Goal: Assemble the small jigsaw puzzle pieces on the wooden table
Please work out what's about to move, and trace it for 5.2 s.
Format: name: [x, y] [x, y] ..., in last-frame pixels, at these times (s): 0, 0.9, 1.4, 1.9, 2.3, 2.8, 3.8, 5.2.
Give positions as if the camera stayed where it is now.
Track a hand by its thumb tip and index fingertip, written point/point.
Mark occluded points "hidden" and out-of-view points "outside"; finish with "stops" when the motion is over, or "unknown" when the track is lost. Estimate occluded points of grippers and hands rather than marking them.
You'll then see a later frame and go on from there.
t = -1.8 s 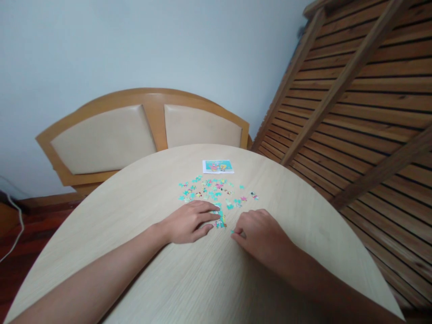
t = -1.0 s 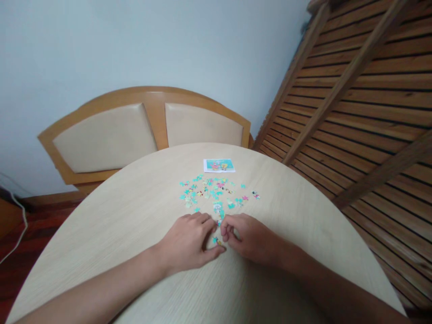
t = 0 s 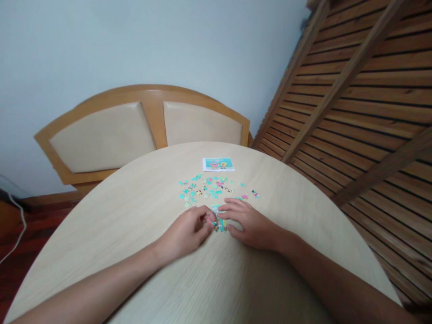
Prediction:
left hand: [213, 225]/[214, 226] [213, 219]/[218, 218] [213, 221]/[219, 220] [212, 221]/[216, 220] [209, 217]/[215, 214] [209, 217]/[217, 210] [214, 226]/[219, 212] [204, 213]/[207, 203]
right hand: [228, 226]/[216, 219] [224, 230]/[216, 223] [223, 231]/[215, 224] [224, 230]/[217, 222] [224, 229]/[215, 221] [225, 228]/[213, 224] [251, 194]/[249, 192] [239, 201]/[233, 194]

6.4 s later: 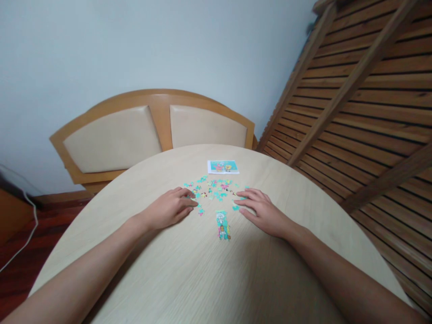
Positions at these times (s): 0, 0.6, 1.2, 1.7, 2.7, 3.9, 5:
yellow and dark red puzzle piece: [205, 194] [205, 194] [205, 194] [205, 194] [206, 203] [211, 218] [232, 231]
left hand: [192, 208]/[199, 206] [186, 195]/[189, 186] [188, 196]/[191, 185] [191, 199]/[194, 191] [205, 214]/[212, 212] [211, 218]/[211, 219] [222, 240]/[229, 234]
right hand: [240, 210]/[233, 204] [241, 210]/[233, 204] [240, 210]/[234, 204] [241, 207]/[237, 202] [241, 208]/[236, 203] [237, 213]/[231, 207] [233, 227]/[231, 231]

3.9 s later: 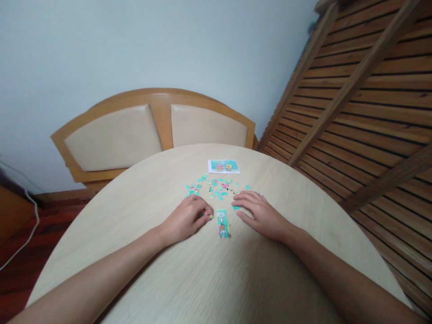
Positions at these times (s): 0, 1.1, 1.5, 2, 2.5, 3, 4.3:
yellow and dark red puzzle piece: [211, 217] [232, 230] stops
left hand: [211, 217]/[211, 218] [222, 238]/[229, 233] [223, 238]/[229, 233] [223, 238]/[228, 233] [223, 238]/[228, 232] [223, 239]/[229, 233] [224, 244]/[233, 237]
right hand: [238, 212]/[231, 206] [233, 226]/[231, 230] [232, 231]/[232, 235] [232, 230]/[234, 234] [234, 229]/[237, 232] [232, 227]/[234, 229] [237, 208]/[231, 196]

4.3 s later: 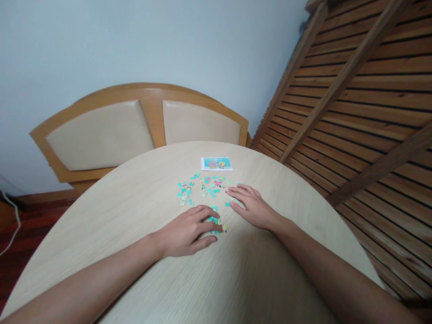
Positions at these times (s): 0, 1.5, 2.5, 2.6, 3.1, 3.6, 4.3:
yellow puzzle piece with black and white spot: [226, 189] [225, 218] [225, 218] [225, 218] [224, 220] stops
right hand: [230, 204]/[224, 193] [227, 223]/[224, 217] [227, 223]/[225, 218] [226, 223]/[224, 218] [224, 221]/[222, 220] [222, 223]/[221, 220] [224, 223]/[223, 224]

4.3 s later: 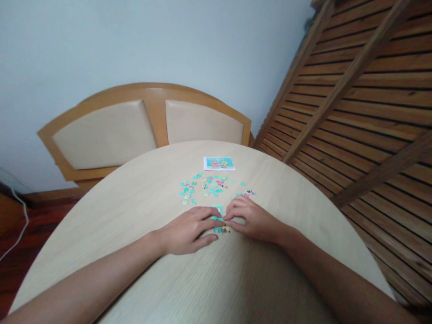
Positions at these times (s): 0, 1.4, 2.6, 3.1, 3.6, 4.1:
pale yellow puzzle piece: hidden [230, 182] [227, 179] [226, 179] [227, 199] [228, 209]
left hand: [217, 238]/[228, 229] [196, 202]/[199, 191] [209, 238]/[225, 227] stops
right hand: [226, 223]/[225, 224] [226, 223]/[224, 222] [224, 179]/[224, 180] [225, 181]/[225, 178] [225, 197]/[225, 196] [228, 208]/[223, 207]

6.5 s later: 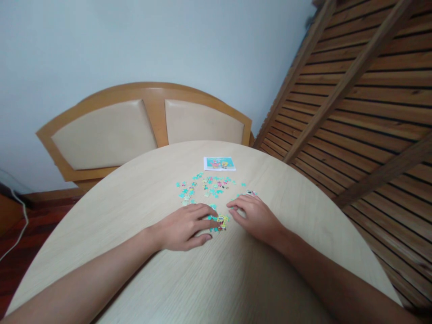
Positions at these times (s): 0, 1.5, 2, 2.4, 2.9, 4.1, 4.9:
yellow and teal puzzle piece: hidden [200, 199] [208, 208] [214, 216] [227, 216] [227, 222] [226, 222]
left hand: [211, 238]/[224, 227] [200, 207]/[204, 198] [209, 210]/[210, 202] [218, 222]/[217, 208] [215, 228]/[222, 221] [216, 234]/[223, 229] [216, 234]/[223, 229]
right hand: [231, 209]/[227, 209] [222, 235]/[216, 224] [221, 222]/[217, 213] [219, 218]/[216, 215] [229, 212]/[224, 212] [233, 221]/[225, 223] [230, 227]/[230, 227]

